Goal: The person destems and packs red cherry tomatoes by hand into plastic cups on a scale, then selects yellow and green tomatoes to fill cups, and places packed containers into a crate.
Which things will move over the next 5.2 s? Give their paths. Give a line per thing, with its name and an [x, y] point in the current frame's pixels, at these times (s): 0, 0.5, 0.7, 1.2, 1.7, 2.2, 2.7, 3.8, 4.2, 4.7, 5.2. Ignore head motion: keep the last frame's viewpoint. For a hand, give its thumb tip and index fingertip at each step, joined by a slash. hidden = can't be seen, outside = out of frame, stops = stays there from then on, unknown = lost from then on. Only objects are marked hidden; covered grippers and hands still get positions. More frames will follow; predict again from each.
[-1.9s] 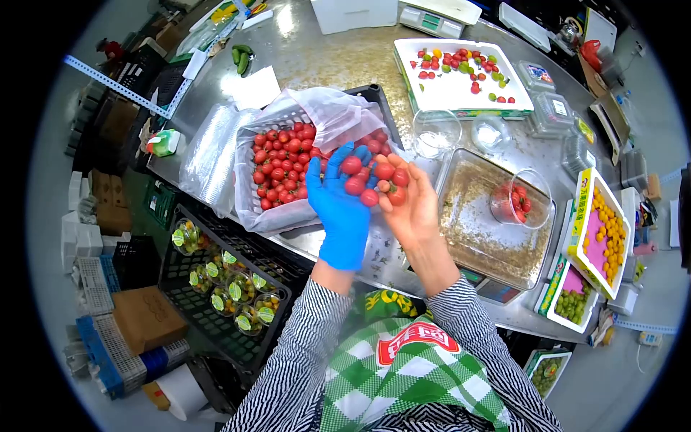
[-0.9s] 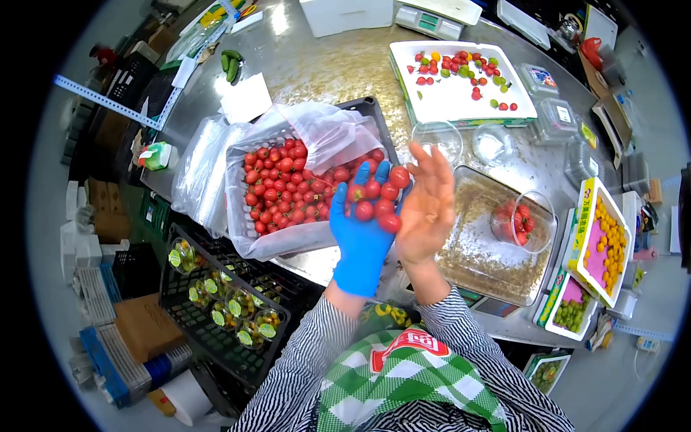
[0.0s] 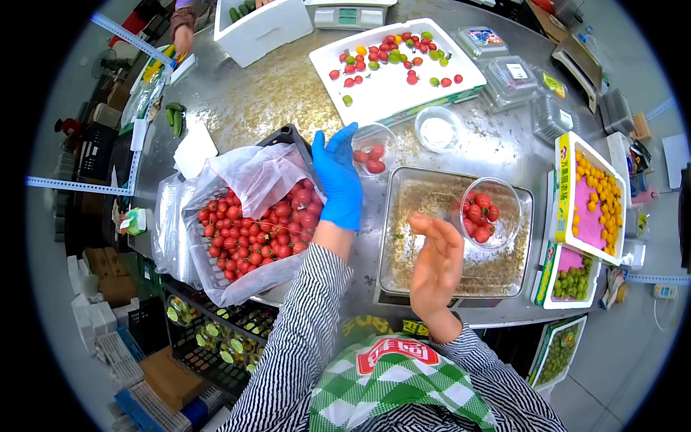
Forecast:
clear plastic cup: [487, 213] [487, 213] [487, 216] [481, 228] [454, 250] [453, 263] [451, 264] [454, 252] stops
handful of red cherry tomatoes: [479, 216] [479, 216] [480, 219] [487, 227] [458, 248] [455, 260] [451, 259] [447, 253] stops
left hand: [316, 137]/[347, 126] [305, 219]/[313, 215] [321, 227]/[324, 226] [329, 225]/[330, 225] [326, 224]/[324, 226] [324, 221]/[322, 226] [327, 221]/[326, 229] stops
right hand: [449, 261]/[435, 218] [531, 239]/[544, 220] [512, 231]/[520, 212] [511, 256]/[520, 231] [492, 270]/[496, 245] [489, 281]/[494, 254] [486, 285]/[492, 257] [448, 258]/[452, 244] [450, 245]/[455, 246] [446, 241]/[449, 241] [533, 270]/[523, 286]

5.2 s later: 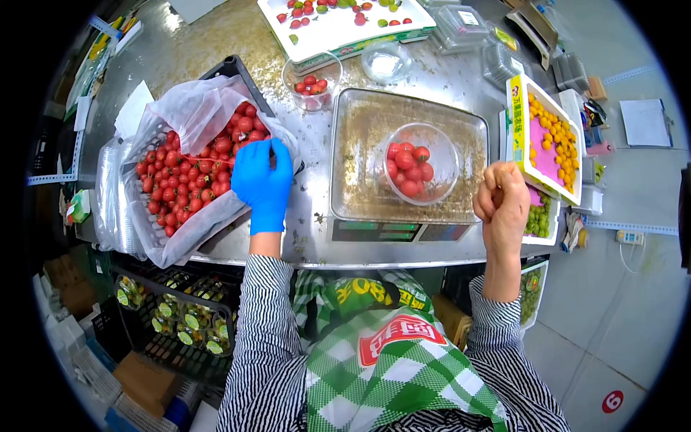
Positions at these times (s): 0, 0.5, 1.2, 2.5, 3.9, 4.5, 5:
single red cherry tomato: hidden hidden hidden [181, 182] [447, 168] [456, 154] hidden
left hand: [275, 140]/[274, 148] [276, 145]/[272, 148] [256, 149]/[252, 139] [171, 184]/[183, 169] [450, 177]/[452, 159] [457, 149]/[451, 140] [504, 163]/[501, 152]
right hand: [506, 164]/[497, 183] [447, 285]/[454, 273] [419, 307]/[420, 304] [434, 275]/[436, 273] [518, 258]/[517, 255] [528, 252]/[527, 249] [552, 235]/[554, 229]

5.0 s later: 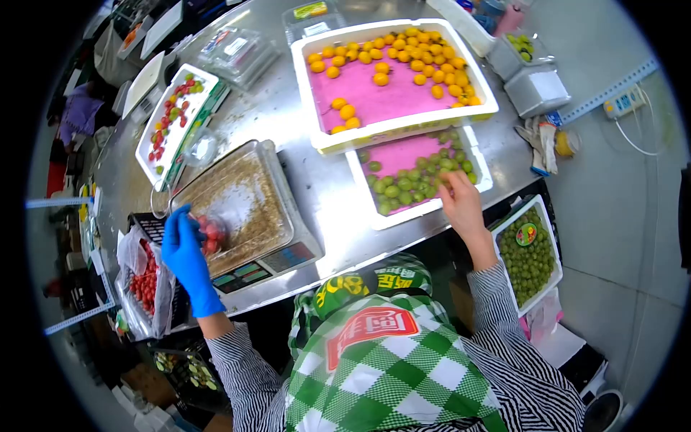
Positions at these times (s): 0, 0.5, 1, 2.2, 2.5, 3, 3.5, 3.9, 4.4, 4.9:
handful of yellow tomatoes: hidden hidden [413, 70] [394, 75] [401, 81] [398, 83] [386, 93] [176, 236] [171, 236] [157, 255]
handful of yellow tomatoes: [343, 111] [343, 111] [339, 96] [332, 73] [335, 75] [319, 103] [298, 145] [179, 231] [186, 236] [186, 236]
left hand: [184, 217]/[186, 207] [399, 171]/[396, 156] [364, 126]/[347, 92] [346, 91]/[336, 72] [341, 89]/[346, 77] [348, 120]/[342, 111] [280, 128]/[292, 124] [161, 242]/[160, 235] [168, 313]/[170, 305] [177, 344]/[179, 337]
right hand: [442, 188]/[443, 177] [442, 165]/[442, 152] [411, 88]/[410, 69] [404, 58]/[390, 64] [413, 66]/[401, 68] [404, 70]/[394, 71] [397, 77]/[379, 73] [166, 221]/[164, 215] [160, 214]/[164, 217] [149, 241]/[157, 235]

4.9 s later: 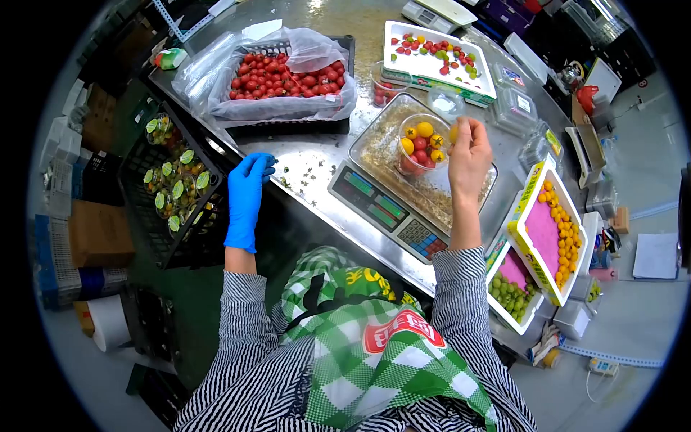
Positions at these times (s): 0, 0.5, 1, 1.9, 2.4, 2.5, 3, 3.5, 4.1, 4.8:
handful of yellow tomatoes: [455, 134] [444, 130] [475, 146] [510, 201] [556, 251] stops
left hand: [263, 157]/[270, 156] [263, 171]/[270, 170] [273, 171]/[277, 171] [470, 200]/[474, 205] [533, 252]/[544, 236] [527, 247]/[538, 234] [526, 249]/[537, 237] [522, 177]/[518, 170] [498, 169]/[495, 154] [504, 292]/[511, 269]
right hand: [464, 122]/[457, 125] [453, 119]/[449, 122] [487, 137]/[475, 138] [502, 200]/[499, 191] [553, 248]/[553, 248] [546, 251]/[545, 251] [568, 275]/[572, 275] [560, 275]/[569, 271] [557, 272]/[566, 269] [519, 282]/[519, 278]

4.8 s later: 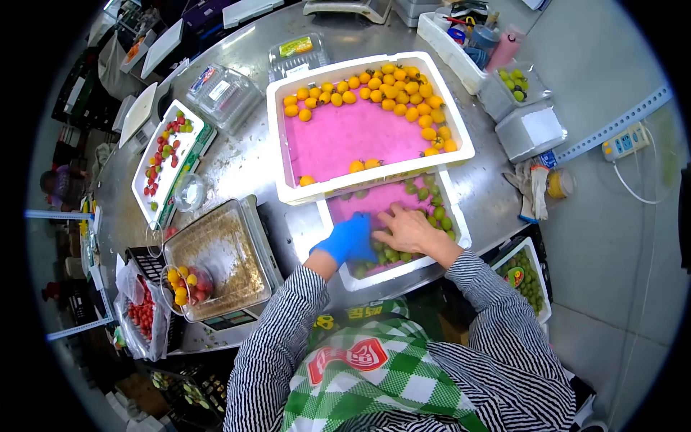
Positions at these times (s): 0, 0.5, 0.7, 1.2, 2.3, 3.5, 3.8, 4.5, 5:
clear plastic cup: [188, 286] [188, 286] [188, 286] [188, 286] [188, 286] [188, 286] [188, 286] [186, 283] [165, 299]
handful of yellow tomatoes: [177, 283] [177, 283] [177, 283] [177, 283] [177, 283] [177, 283] [177, 283] [177, 283] [154, 293]
handful of green tomatoes: hidden [391, 220] [386, 216] [332, 248] [173, 303] [173, 303] [173, 303] [172, 300] [152, 308]
left hand: [377, 257]/[368, 221] [385, 224]/[388, 213] [374, 206]/[385, 201] [291, 252]/[306, 240] [147, 358]/[146, 350] [162, 374]/[163, 367] [157, 367]/[158, 360] [162, 340]/[167, 335] [147, 312]/[152, 292]
right hand: [377, 234]/[384, 218] [388, 196]/[381, 206] [390, 193]/[376, 200] [331, 227]/[319, 236] [184, 254]/[179, 258] [172, 269]/[183, 257] [353, 231]/[370, 221] [167, 275]/[177, 270] [139, 285]/[147, 290]

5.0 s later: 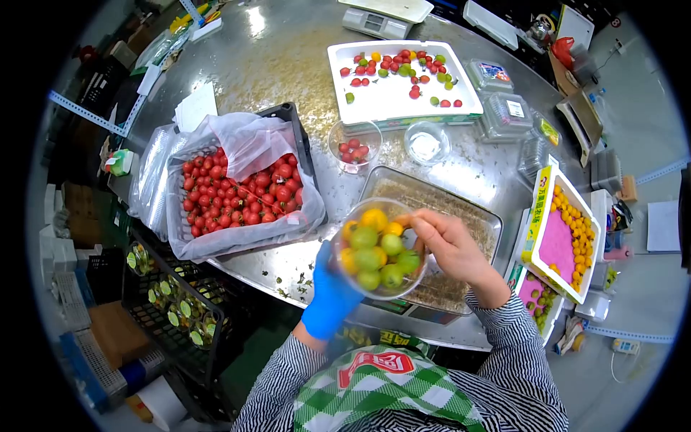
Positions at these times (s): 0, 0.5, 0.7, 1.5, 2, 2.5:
clear plastic cup: [380, 248] [312, 261] [300, 280] [219, 323] [169, 354] [157, 344]
clear lid with green label: hidden [415, 143] [411, 145] [203, 334] [153, 363] [149, 343]
handful of yellow tomatoes: [367, 227] [297, 248] [285, 264] [206, 312] hidden hidden
handful of green tomatoes: [381, 259] [312, 270] [300, 290] [210, 337] [159, 367] [150, 356]
left hand: [332, 242]/[359, 221] [286, 266]/[296, 246] [259, 281]/[285, 258] [195, 332]/[204, 310] [164, 357]/[162, 341] [160, 348]/[154, 333]
right hand: [416, 224]/[400, 231] [415, 165]/[420, 161] [413, 167]/[424, 163] [192, 317]/[182, 294] [146, 355]/[140, 344] [132, 337]/[132, 329]

